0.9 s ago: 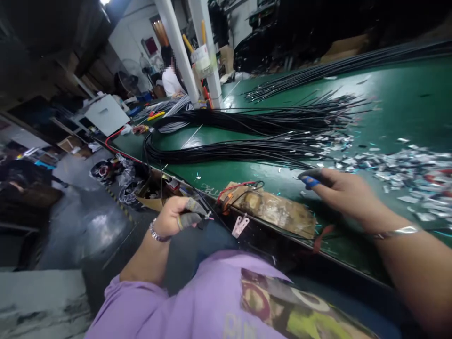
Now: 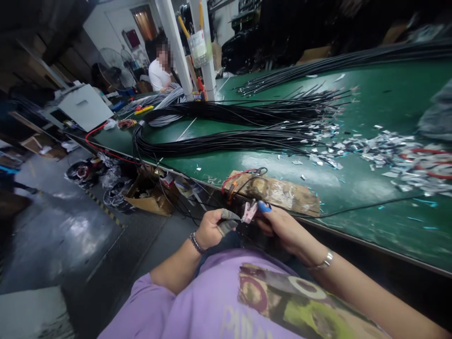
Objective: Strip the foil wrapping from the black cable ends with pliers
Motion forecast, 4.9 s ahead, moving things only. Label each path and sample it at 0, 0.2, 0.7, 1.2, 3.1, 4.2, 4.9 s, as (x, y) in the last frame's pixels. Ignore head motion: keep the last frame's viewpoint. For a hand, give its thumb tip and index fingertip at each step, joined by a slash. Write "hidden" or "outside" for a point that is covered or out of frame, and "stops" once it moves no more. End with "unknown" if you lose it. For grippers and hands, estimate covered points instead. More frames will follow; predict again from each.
small cutting pliers: (264, 217) (263, 216) (261, 216) (268, 221) hidden (319, 164) (323, 151)
black cable: (232, 220) (233, 220) (235, 223) (229, 230) hidden hidden hidden
small bunch of black cables: hidden hidden hidden hidden (195, 153) (265, 147) (295, 144)
left hand: (238, 223)/(239, 224) (241, 223)/(240, 224) (243, 225)/(242, 228) (233, 233)/(235, 233) (202, 149)/(205, 148) (266, 150)/(263, 149) (309, 143)/(289, 150)

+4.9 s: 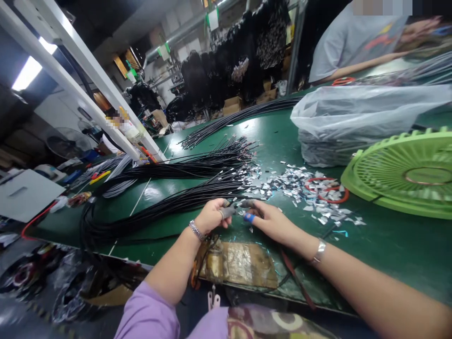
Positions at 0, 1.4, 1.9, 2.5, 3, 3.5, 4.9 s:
small cutting pliers: (254, 210) (257, 205) (257, 205) (267, 200) (265, 203) (260, 204) (250, 208)
small bunch of black cables: (232, 207) (233, 208) (232, 204) (232, 205) (233, 209) (233, 213) (223, 200)
left hand: (241, 208)/(230, 213) (238, 213)/(233, 211) (241, 207)/(232, 212) (245, 212)/(232, 212) (242, 215)/(233, 216) (241, 220)/(240, 219) (234, 202)/(227, 206)
right hand: (243, 214)/(239, 209) (240, 209)/(245, 212) (239, 209)/(242, 209) (245, 203)/(247, 203) (244, 210)/(244, 204) (245, 213)/(244, 210) (242, 213)/(242, 212)

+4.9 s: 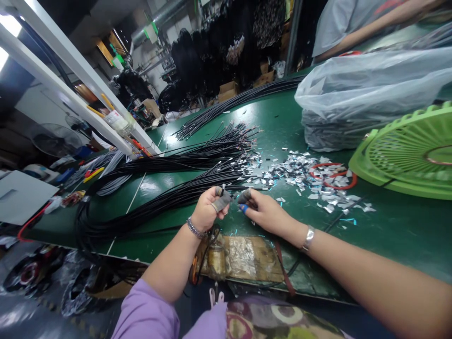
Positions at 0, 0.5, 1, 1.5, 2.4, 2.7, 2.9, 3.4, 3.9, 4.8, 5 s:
small cutting pliers: (251, 200) (257, 201) (257, 201) (259, 200) (262, 199) (263, 199) (264, 199) (263, 199) (260, 202) stops
small bunch of black cables: (222, 193) (230, 196) (233, 201) (232, 202) (235, 204) (236, 205) (236, 204) (235, 204) (232, 203) stops
left hand: (234, 195)/(226, 199) (240, 198)/(231, 201) (240, 206)/(235, 206) (228, 208)/(230, 210) (225, 213)/(232, 212) (227, 212)/(232, 214) (226, 213)/(231, 213) (224, 214)/(229, 213) (239, 209)/(231, 217) (240, 207)/(233, 213) (240, 208)/(234, 212)
right hand: (243, 206)/(242, 205) (249, 205)/(237, 197) (240, 204)/(240, 205) (245, 208)/(240, 204) (241, 201)/(244, 205) (242, 201)/(244, 207) (242, 201)/(245, 209) (243, 202)/(239, 198) (243, 206)/(243, 210) (239, 208)/(242, 206) (240, 207)/(242, 206)

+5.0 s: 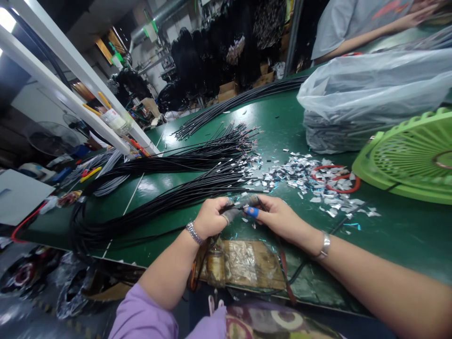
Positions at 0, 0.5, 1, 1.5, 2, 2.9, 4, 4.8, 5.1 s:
small cutting pliers: (258, 204) (258, 206) (257, 208) (256, 206) (259, 205) (254, 200) (252, 199) stops
small bunch of black cables: (231, 206) (233, 209) (236, 218) (233, 211) (230, 204) (227, 198) (218, 196) stops
left hand: (240, 211)/(234, 215) (241, 215)/(234, 218) (240, 223)/(234, 228) (247, 219)/(235, 221) (244, 208)/(232, 214) (231, 200)/(229, 199) (230, 194)/(226, 202) (237, 196)/(230, 206) (234, 198)/(230, 206)
right hand: (240, 210)/(243, 210) (243, 220)/(246, 215) (243, 221)/(254, 226) (239, 210)/(248, 219) (239, 207)/(242, 208) (248, 203)/(249, 207) (250, 204)/(243, 197) (251, 206)/(238, 202) (249, 205)/(238, 201)

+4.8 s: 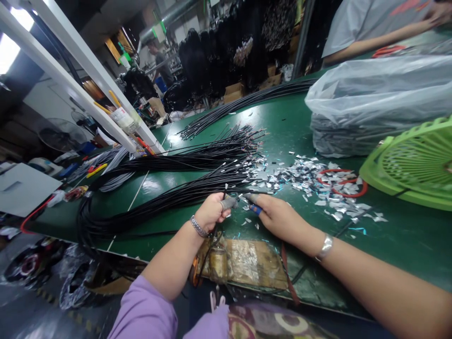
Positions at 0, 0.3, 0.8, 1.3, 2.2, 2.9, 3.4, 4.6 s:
small bunch of black cables: (225, 197) (224, 196) (228, 197) (228, 197) (227, 196) (232, 199) (235, 202) (236, 204)
left hand: (241, 196)/(234, 205) (238, 197)/(234, 205) (237, 200)/(235, 206) (236, 201)/(232, 205) (237, 198)/(234, 206) (242, 203)/(232, 205) (228, 209)/(233, 204) (227, 212)/(233, 206)
right hand: (255, 206)/(241, 202) (253, 205)/(242, 201) (254, 207)/(245, 208) (252, 206)/(243, 203) (254, 202)/(250, 204) (258, 209)/(243, 203) (246, 203)/(246, 207) (245, 205)/(249, 209)

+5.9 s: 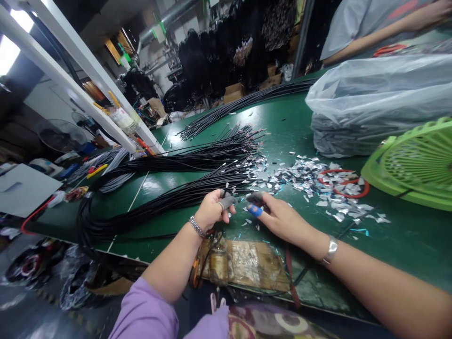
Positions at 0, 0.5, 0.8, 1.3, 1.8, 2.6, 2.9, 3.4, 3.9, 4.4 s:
small cutting pliers: (261, 203) (252, 204) (253, 204) (260, 198) (261, 199) (260, 207) (260, 207) (260, 207) (259, 209) (260, 205)
small bunch of black cables: (225, 196) (229, 200) (230, 201) (239, 207) (239, 207) (232, 200) (233, 202) (232, 202) (231, 200) (234, 203)
left hand: (239, 196)/(231, 203) (241, 201)/(235, 210) (244, 202)/(236, 211) (229, 214)/(235, 212) (229, 215)/(236, 210) (236, 202)/(233, 205) (235, 205)/(236, 206) (238, 203)/(235, 205) (243, 203)/(234, 211) (248, 209)/(238, 215)
right hand: (249, 206)/(249, 207) (251, 206)/(241, 202) (255, 207)/(244, 207) (246, 199)/(252, 207) (243, 205)/(247, 206) (246, 206)/(238, 209) (246, 208)/(235, 209) (246, 207)/(237, 210) (244, 210)/(238, 214) (249, 208)/(246, 208)

